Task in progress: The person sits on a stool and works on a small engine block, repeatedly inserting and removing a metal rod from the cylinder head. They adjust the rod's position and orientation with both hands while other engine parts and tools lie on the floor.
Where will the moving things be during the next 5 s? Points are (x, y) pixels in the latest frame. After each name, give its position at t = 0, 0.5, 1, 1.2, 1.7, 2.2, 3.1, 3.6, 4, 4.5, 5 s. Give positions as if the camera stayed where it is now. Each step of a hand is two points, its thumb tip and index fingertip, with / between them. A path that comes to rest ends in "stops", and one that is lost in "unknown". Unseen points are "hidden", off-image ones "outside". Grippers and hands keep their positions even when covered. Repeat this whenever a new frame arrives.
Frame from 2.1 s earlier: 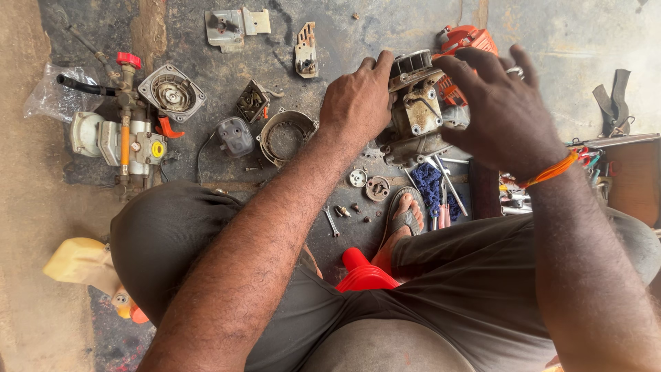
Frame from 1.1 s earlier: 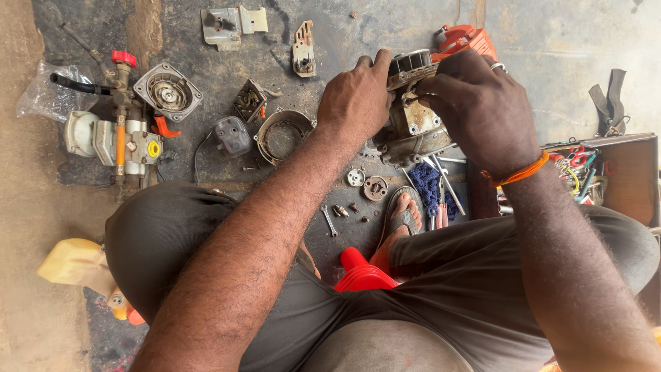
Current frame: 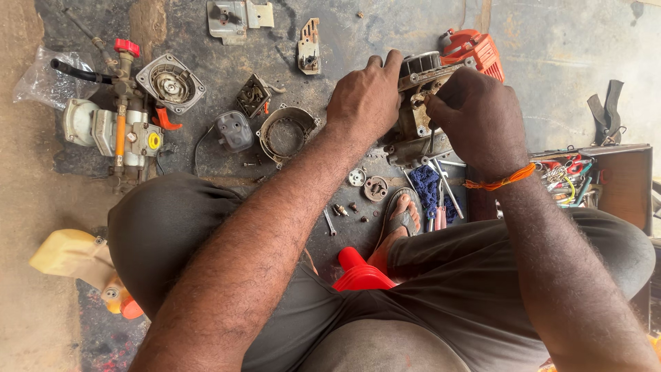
L-shaped metal rod (hex key): (431, 129) (424, 131) (424, 125) (424, 120) (431, 116) (441, 90) (430, 93) (432, 124) (426, 125) (414, 126) (422, 128)
right hand: (428, 100)/(443, 101) (418, 103)/(430, 96) (418, 110)/(455, 78) (409, 161)/(451, 52) (430, 147)/(445, 56) (447, 109)/(455, 61) (439, 97)/(448, 90) (429, 94)/(439, 100) (429, 94)/(435, 104) (424, 98)/(440, 112) (416, 98)/(435, 107)

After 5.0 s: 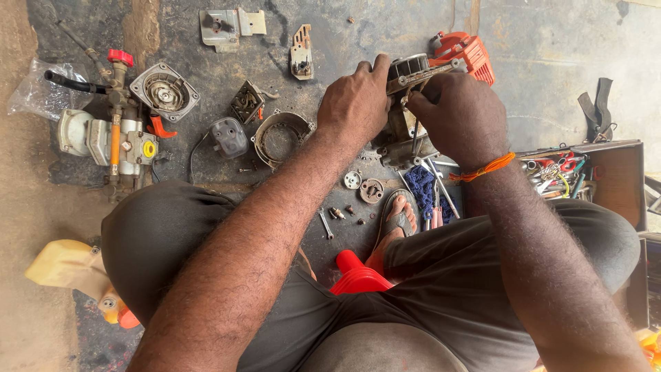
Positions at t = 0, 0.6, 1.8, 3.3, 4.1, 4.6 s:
L-shaped metal rod (hex key): (415, 129) (416, 120) (420, 132) (417, 99) (423, 127) (413, 125)
right hand: (408, 100)/(427, 109) (418, 96)/(424, 107) (403, 117)/(445, 67) (423, 112)/(424, 90) (424, 99)/(430, 108) (414, 101)/(430, 111)

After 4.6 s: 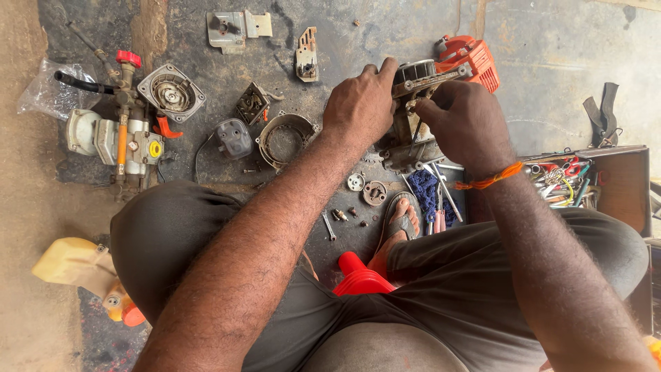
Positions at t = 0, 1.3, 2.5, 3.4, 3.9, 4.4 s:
L-shaped metal rod (hex key): (417, 128) (428, 122) (426, 93) (426, 131) (402, 136) (408, 131)
right hand: (419, 105)/(434, 115) (424, 156)/(437, 64) (438, 93)/(445, 87) (427, 101)/(435, 109) (416, 108)/(429, 116) (416, 103)/(426, 108)

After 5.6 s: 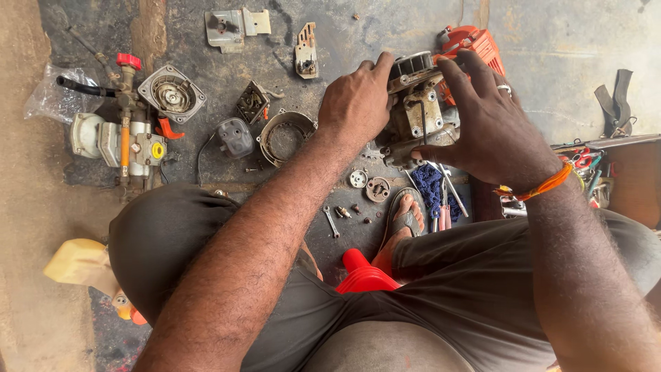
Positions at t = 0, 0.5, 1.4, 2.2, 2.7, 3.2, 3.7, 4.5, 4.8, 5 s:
L-shaped metal rod (hex key): (423, 120) (435, 88) (415, 101) (435, 124) (424, 126) (421, 131) (422, 130) (420, 120) (429, 111) (432, 100)
right hand: (420, 159)/(445, 58) (442, 89)/(447, 64) (428, 106)/(425, 95) (432, 94)/(443, 102) (425, 96)/(431, 109) (417, 102)/(433, 106) (413, 105)/(429, 110) (413, 163)/(444, 57) (433, 139)/(437, 61) (443, 108)/(441, 68)

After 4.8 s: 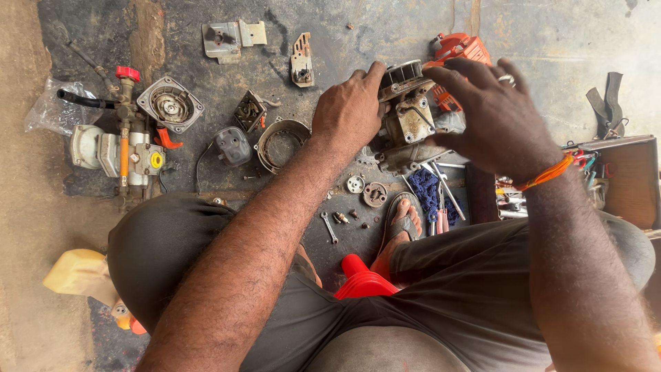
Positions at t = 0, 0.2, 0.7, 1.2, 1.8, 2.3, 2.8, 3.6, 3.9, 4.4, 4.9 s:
L-shaped metal rod (hex key): (422, 117) (426, 105) (414, 105) (412, 95) (426, 131) (415, 141) (416, 134) (418, 122) (430, 99) (410, 108) (412, 95)
right hand: (428, 144)/(429, 68) (436, 114)/(433, 74) (419, 120)/(417, 96) (432, 93)/(426, 96) (423, 106)/(432, 110) (410, 108)/(426, 106) (404, 109)/(419, 99) (419, 159)/(429, 66) (440, 98)/(437, 80) (419, 115)/(420, 101) (426, 89)/(428, 90)

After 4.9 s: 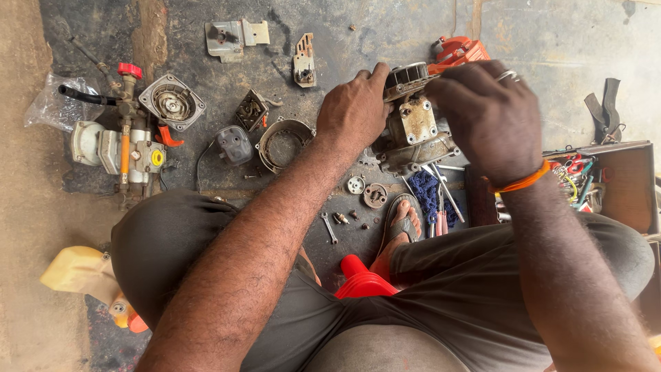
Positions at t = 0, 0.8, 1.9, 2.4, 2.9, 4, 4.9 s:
small metal engine block: (415, 119) (416, 117) (413, 118) (416, 119) (401, 120) (411, 120) (415, 120)
L-shaped metal rod (hex key): (415, 97) (426, 132) (419, 139) (419, 126) (413, 125) (414, 99) (433, 137)
left hand: (387, 107)/(378, 77) (388, 109)/(382, 73) (386, 107)/(380, 73) (382, 108)/(379, 72) (370, 112)/(365, 77) (381, 110)/(374, 77) (387, 108)/(380, 75)
right hand: (429, 91)/(430, 92) (424, 106)/(434, 113) (414, 109)/(428, 116) (406, 168)/(439, 65) (413, 153)/(422, 71) (422, 102)/(426, 93) (424, 111)/(432, 115)

